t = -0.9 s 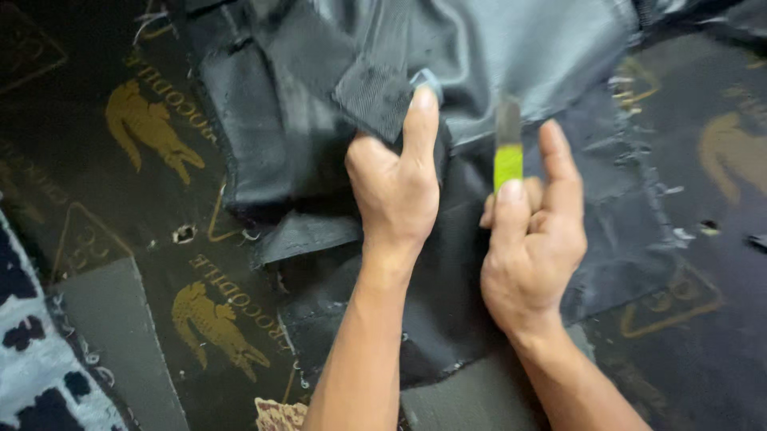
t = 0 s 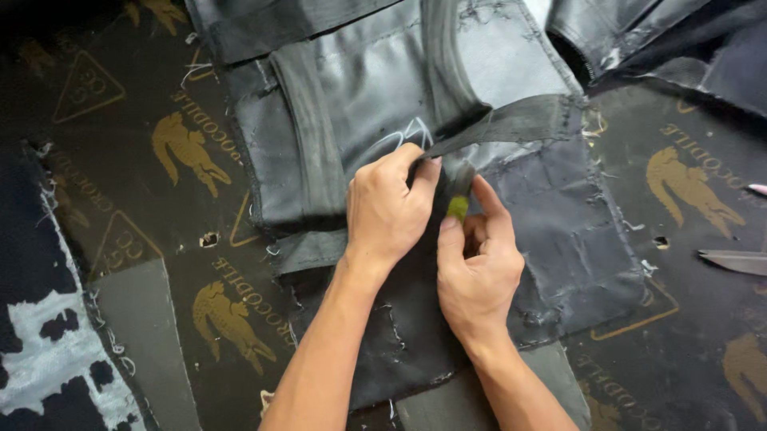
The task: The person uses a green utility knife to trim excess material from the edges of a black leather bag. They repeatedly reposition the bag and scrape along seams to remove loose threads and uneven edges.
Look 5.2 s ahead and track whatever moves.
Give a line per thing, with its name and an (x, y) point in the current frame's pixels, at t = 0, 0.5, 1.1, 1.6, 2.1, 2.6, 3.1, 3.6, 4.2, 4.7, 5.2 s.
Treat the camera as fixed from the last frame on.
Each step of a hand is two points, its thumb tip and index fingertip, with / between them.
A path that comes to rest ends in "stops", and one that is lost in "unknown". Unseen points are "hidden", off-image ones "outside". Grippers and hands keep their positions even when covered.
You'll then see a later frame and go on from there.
green utility knife: (458, 206) (448, 212) (438, 217) (461, 215) (510, 376) (476, 362) (472, 359) hidden hidden hidden (485, 311)
black leather bag: (413, 186) (411, 189) (409, 189) (411, 192) (383, 268) (396, 277) (404, 279) (418, 274) (425, 277) (431, 278) (401, 269)
left hand: (434, 157)/(422, 168) (424, 151)/(421, 150) (408, 138)/(401, 154) (421, 143)/(408, 159) (419, 264)/(402, 266) (430, 248)/(428, 221) (436, 235)/(441, 216) (428, 228)/(434, 218) (441, 235)/(448, 225) (486, 225)/(479, 208) (482, 195)/(460, 186)
right hand: (452, 219)/(482, 182) (445, 228)/(466, 188) (438, 232)/(454, 193) (456, 245)/(483, 205) (520, 377)/(516, 355) (477, 365)/(476, 359) (472, 360)/(471, 352) (459, 388)/(470, 404) (453, 379)/(464, 391) (461, 390)/(468, 386) (507, 329)/(492, 305)

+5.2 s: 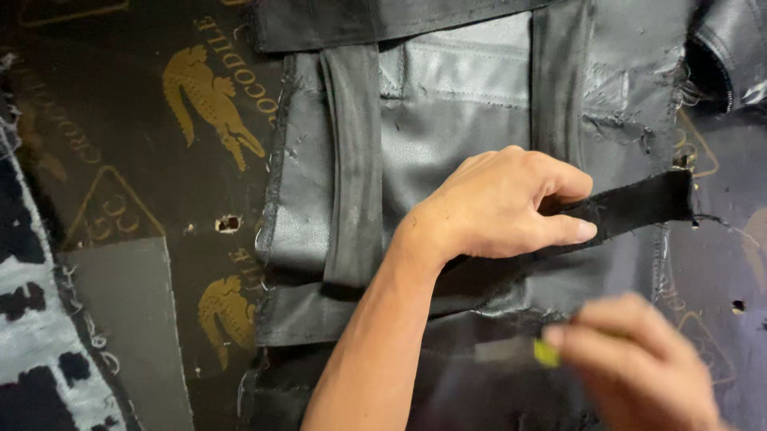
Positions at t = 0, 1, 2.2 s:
green utility knife: (542, 351) (503, 302) (500, 299)
left hand: (587, 232)/(552, 211) (601, 217)/(552, 200) (621, 182)/(599, 167)
right hand: (563, 374)/(556, 349) (566, 322)/(524, 284) (559, 310)/(523, 284)

